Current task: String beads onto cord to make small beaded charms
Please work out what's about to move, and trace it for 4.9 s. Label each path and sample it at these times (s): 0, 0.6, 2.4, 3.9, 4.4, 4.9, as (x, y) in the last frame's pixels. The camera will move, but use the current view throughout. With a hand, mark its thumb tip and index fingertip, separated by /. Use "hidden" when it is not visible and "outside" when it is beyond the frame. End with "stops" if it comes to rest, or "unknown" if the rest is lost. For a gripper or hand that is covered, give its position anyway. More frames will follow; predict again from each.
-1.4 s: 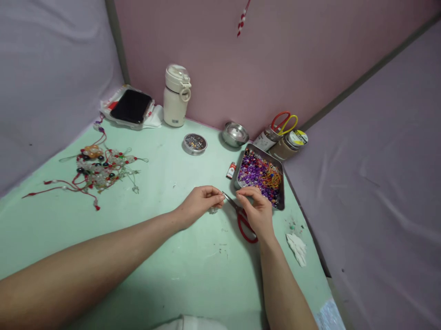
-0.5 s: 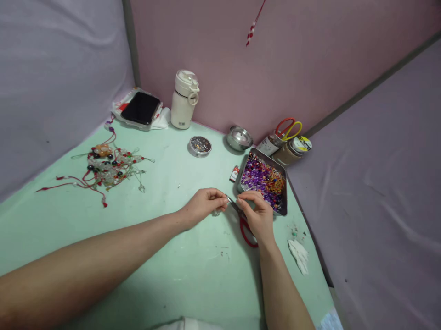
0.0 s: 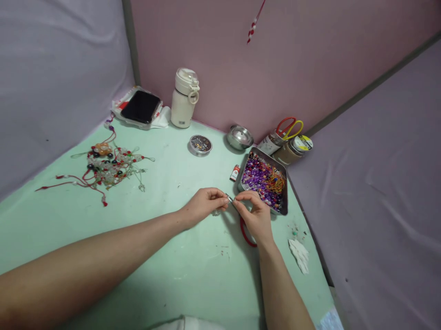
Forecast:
thin cord with small beads: (223, 207) (225, 205) (228, 208) (230, 203) stops

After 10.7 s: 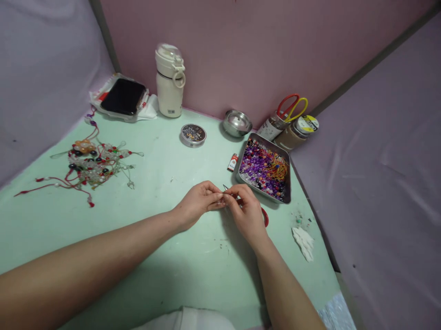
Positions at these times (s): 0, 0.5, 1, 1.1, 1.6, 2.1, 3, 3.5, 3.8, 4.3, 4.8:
left hand: (225, 193)/(218, 194) (219, 187)/(214, 188) (217, 185)/(212, 187) (217, 185)/(212, 186) (217, 183)/(211, 184) (218, 185)/(213, 186) (224, 188)/(222, 188) (226, 195)/(228, 191) (228, 194)/(230, 192) (226, 193)/(229, 188) (223, 192)/(228, 186)
right hand: (227, 194)/(225, 197) (230, 193)/(230, 197) (228, 195)/(229, 198) (228, 194)/(229, 196) (230, 192)/(229, 191) (223, 197)/(219, 198) (236, 185)/(235, 187) (236, 188)/(236, 186) (236, 190)/(237, 189) (235, 194)/(234, 193) (238, 196)/(236, 195)

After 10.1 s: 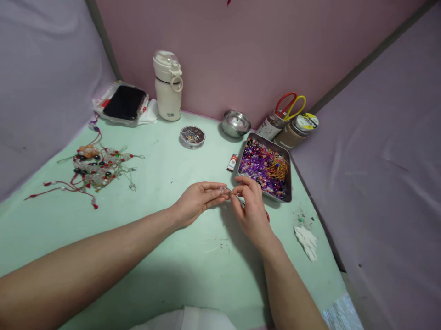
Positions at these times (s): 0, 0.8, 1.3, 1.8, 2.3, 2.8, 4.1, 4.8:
left hand: (224, 190)/(227, 187) (226, 193)/(227, 188) (227, 194)/(227, 189) (225, 195)/(222, 189) (222, 187)/(217, 189) (216, 184)/(213, 187) (224, 194)/(220, 203) (222, 192)/(219, 200)
right hand: (233, 195)/(232, 195) (232, 195)/(230, 195) (231, 194)/(228, 196) (230, 195)/(228, 197) (239, 191)/(234, 190) (237, 192)/(235, 196) (236, 192)/(235, 197) (253, 181)/(245, 186)

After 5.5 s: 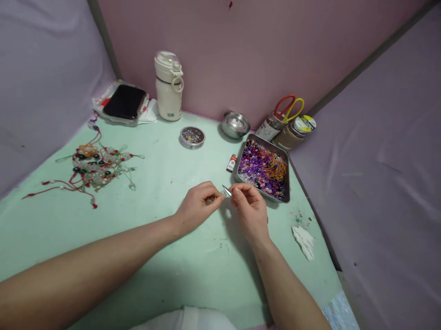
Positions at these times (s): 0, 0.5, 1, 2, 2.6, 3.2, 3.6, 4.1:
right hand: (235, 189)/(234, 190) (230, 191)/(231, 190) (226, 198)/(228, 204) (227, 199)/(230, 205) (227, 196)/(228, 202) (228, 195)/(227, 198) (226, 200)/(228, 206) (226, 200)/(229, 206)

